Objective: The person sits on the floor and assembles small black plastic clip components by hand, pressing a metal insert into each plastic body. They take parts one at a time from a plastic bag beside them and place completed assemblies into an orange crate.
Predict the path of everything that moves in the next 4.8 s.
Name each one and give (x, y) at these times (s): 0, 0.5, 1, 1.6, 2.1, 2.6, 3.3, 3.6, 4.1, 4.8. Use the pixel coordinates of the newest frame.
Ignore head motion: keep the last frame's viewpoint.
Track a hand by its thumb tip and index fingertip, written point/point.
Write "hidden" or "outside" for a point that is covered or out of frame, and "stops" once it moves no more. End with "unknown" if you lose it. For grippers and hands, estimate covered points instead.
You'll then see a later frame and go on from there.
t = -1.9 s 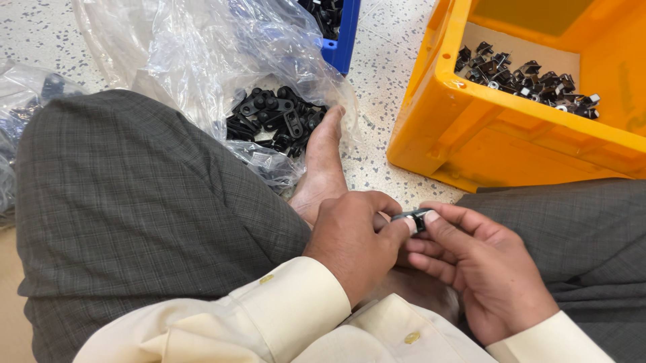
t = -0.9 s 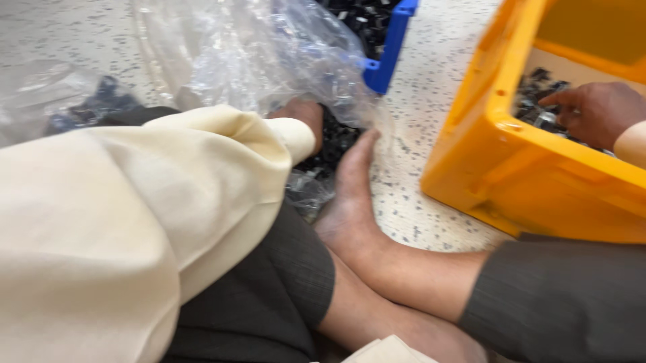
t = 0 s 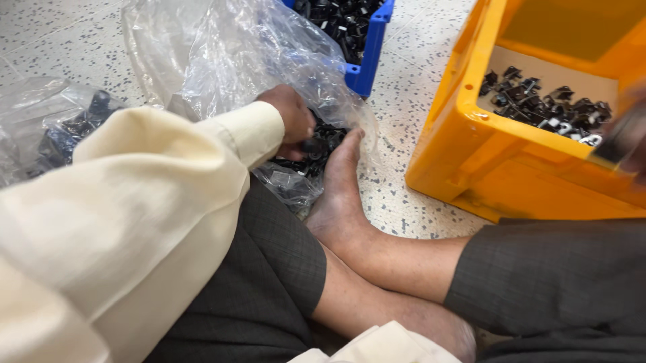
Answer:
black oblong plastic clip body: hidden (381, 242) (384, 243) (394, 257) (396, 252) (410, 255) (409, 251) (411, 247) (410, 247) (407, 261)
black and silver metal insert: (612, 149) (560, 247) (562, 253) (496, 274) (479, 260) (426, 246) (416, 259) (421, 250) (425, 245) (412, 251)
left hand: (313, 131)/(310, 132) (368, 252)/(375, 229) (365, 240)/(377, 220) (376, 244)/(386, 225) (382, 241)/(375, 236) (394, 239)/(396, 239) (399, 255)/(394, 249) (403, 245)/(407, 239) (415, 254)/(400, 241) (389, 248)/(381, 211)
right hand: (458, 144)/(425, 129) (568, 263)/(568, 253) (563, 249)/(566, 225) (502, 288)/(508, 258) (486, 280)/(490, 252) (426, 259)/(439, 237) (414, 271)/(422, 251) (419, 256)/(430, 236) (424, 254)/(429, 235) (410, 254)/(422, 242)

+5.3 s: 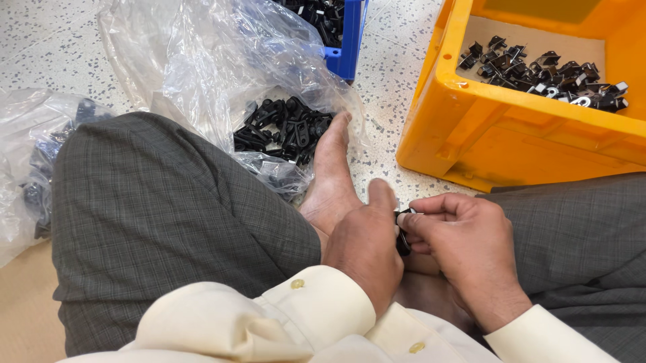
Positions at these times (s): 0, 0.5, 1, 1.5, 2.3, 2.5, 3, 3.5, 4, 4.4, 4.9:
black oblong plastic clip body: (402, 238) (390, 221) (398, 235) (388, 231) (394, 219) (400, 219) (390, 208) (404, 209) (394, 211) (395, 214) (400, 219)
black and silver metal insert: (404, 216) (393, 215) (392, 226) (386, 223) (387, 218) (402, 225) (404, 214) (407, 214) (402, 209) stops
left hand: (388, 235)/(385, 203) (394, 233)/(389, 199) (394, 248)/(392, 211) (395, 244)/(389, 209) (403, 227)/(380, 200) (399, 215)/(394, 203) (395, 211)/(385, 198) (396, 210)/(388, 206) (393, 213)/(385, 216) (396, 216)/(380, 217) (382, 205)/(387, 214)
right hand: (408, 217)/(412, 211) (418, 214)/(418, 214) (414, 222)/(410, 234) (407, 242)/(407, 228) (420, 234)/(413, 233) (430, 228)/(423, 228) (428, 219)/(423, 221) (424, 214)/(420, 223) (425, 223)/(416, 222) (419, 225)/(410, 228) (425, 209)/(415, 207)

